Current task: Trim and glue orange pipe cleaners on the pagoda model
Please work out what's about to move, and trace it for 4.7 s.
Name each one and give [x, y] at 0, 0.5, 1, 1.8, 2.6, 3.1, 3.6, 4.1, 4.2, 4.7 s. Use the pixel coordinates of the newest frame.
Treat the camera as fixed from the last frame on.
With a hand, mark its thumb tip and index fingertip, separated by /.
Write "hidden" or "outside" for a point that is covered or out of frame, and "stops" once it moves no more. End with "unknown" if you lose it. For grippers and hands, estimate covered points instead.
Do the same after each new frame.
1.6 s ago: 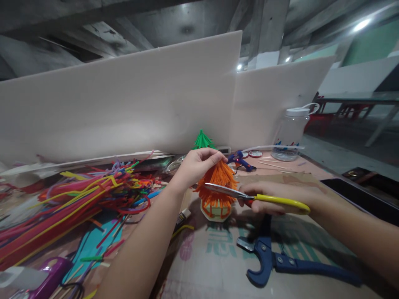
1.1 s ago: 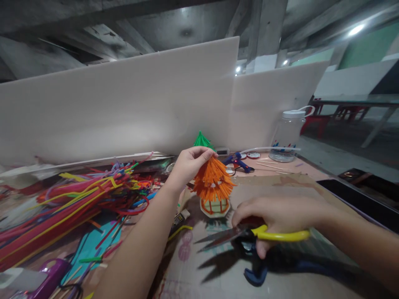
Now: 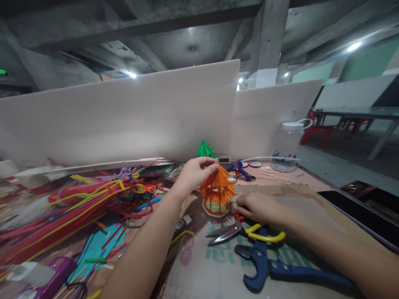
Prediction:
bundle of multicolored pipe cleaners: [84, 203] [84, 203] [84, 203] [84, 203] [82, 207] [95, 204] [93, 211] [85, 213] [84, 212] [71, 218]
left hand: [218, 165]/[218, 163] [216, 162]/[218, 161] [217, 163]/[219, 165] [154, 185]/[157, 185] [124, 192]/[129, 184] [112, 198]/[120, 178] [133, 224]/[149, 207] [121, 216]/[132, 207] [124, 221]/[129, 222] [119, 215]/[130, 212]
right hand: [234, 208]/[243, 214] [234, 205]/[242, 212] [234, 206]/[243, 213] [233, 207]/[243, 214] [232, 203]/[244, 212] [234, 206]/[245, 213] [234, 206]/[243, 215] [209, 243]/[218, 250] [193, 243]/[198, 254] [123, 233]/[125, 217]

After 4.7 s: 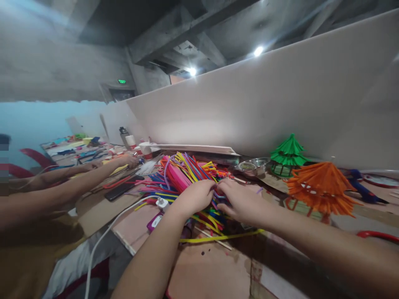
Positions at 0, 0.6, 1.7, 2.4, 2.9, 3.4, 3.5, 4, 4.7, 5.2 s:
orange pipe-cleaner pagoda model: [320, 190] [320, 190] [320, 190] [320, 190] [320, 190] [326, 195] [326, 197] [327, 197] [331, 201] [327, 194]
single orange pipe cleaner: hidden hidden outside hidden hidden [328, 156] [334, 158] [335, 158] [360, 166] [331, 151]
left hand: [212, 189]/[217, 189] [178, 177]/[184, 172] outside outside unknown
right hand: [219, 205]/[217, 193] [212, 188]/[212, 189] unknown

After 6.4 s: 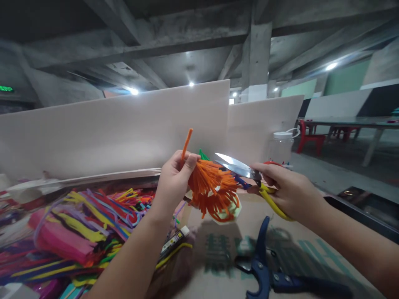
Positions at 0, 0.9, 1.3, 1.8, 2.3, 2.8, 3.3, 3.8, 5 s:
orange pipe-cleaner pagoda model: [213, 189] [215, 190] [216, 191] [216, 187] [211, 203] [217, 209] [233, 228] stops
scissors with red and yellow handles: [256, 176] [255, 177] [254, 178] [249, 185] [262, 182] [264, 182] [262, 192] [257, 193] [301, 175]
single orange pipe cleaner: [185, 151] [182, 149] [183, 150] [183, 151] [200, 163] [203, 165] [231, 194] [231, 193] [233, 205]
left hand: [198, 154]/[198, 162] [196, 154]/[197, 160] [196, 155]/[197, 160] [194, 157]/[200, 163] [206, 167]/[203, 172] [213, 170]/[211, 168] [239, 194]/[233, 191] [232, 194]/[231, 192] [240, 203]/[238, 213]

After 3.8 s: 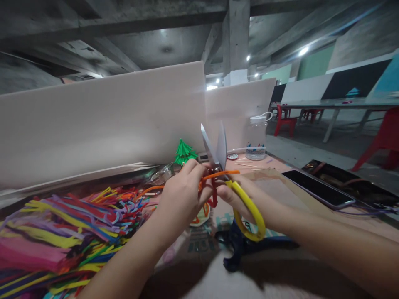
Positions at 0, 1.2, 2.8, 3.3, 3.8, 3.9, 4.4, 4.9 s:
orange pipe-cleaner pagoda model: [202, 211] [202, 211] [188, 193] [185, 193] [182, 191] [182, 192] [186, 195] [190, 197]
scissors with red and yellow handles: [220, 174] [251, 152] [234, 180] [234, 180] [234, 180] [234, 180] hidden hidden
single orange pipe cleaner: [206, 178] [208, 188] [181, 160] [179, 161] [174, 156] [172, 156] [180, 159] [177, 164]
blue hot glue gun: [209, 163] [209, 163] [209, 163] [208, 163] [199, 158] [196, 156] [216, 167] [217, 172]
left hand: [207, 179]/[207, 177] [214, 186]/[213, 195] [186, 163]/[184, 170] [185, 163]/[185, 170] [181, 162]/[180, 166] [180, 161]/[179, 165] [187, 164]/[186, 169] [190, 166]/[191, 170]
right hand: [216, 187]/[204, 185] [258, 157]/[224, 148] [238, 171]/[237, 163] [217, 169]/[219, 167] unknown

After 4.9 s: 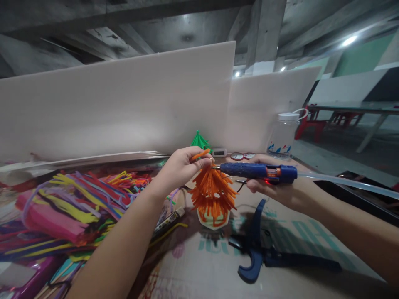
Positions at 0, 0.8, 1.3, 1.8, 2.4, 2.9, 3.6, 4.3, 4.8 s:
left hand: [211, 160]/[211, 165] [212, 160]/[211, 166] [212, 160]/[212, 166] [212, 160]/[212, 166] [210, 159]/[210, 164] [209, 156]/[208, 162] [204, 153]/[203, 158] stops

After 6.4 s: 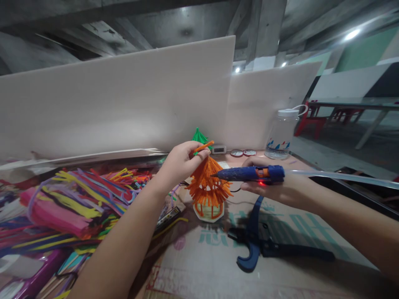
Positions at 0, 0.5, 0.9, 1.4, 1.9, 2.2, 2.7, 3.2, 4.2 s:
single orange pipe cleaner: [200, 149] [203, 150] [205, 151] [196, 148] [191, 132] [183, 155] [224, 201] [262, 191] [246, 219]
blue hot glue gun: [251, 174] [254, 169] [259, 165] [254, 149] [229, 152] [231, 156] [243, 163] stops
left hand: [208, 151]/[207, 157] [211, 153]/[209, 159] [212, 154]/[209, 161] [204, 151]/[203, 152] [190, 137]/[195, 138] [190, 134]/[195, 146] [221, 149]/[227, 163] [217, 143]/[213, 144] [206, 157]/[206, 159]
right hand: [239, 184]/[240, 174] [240, 180]/[238, 166] [240, 173]/[242, 165] [245, 157]/[244, 157] [226, 157]/[227, 154] [230, 163]/[230, 160] [230, 143]/[228, 160] [221, 165]/[215, 162] [219, 181]/[232, 191]

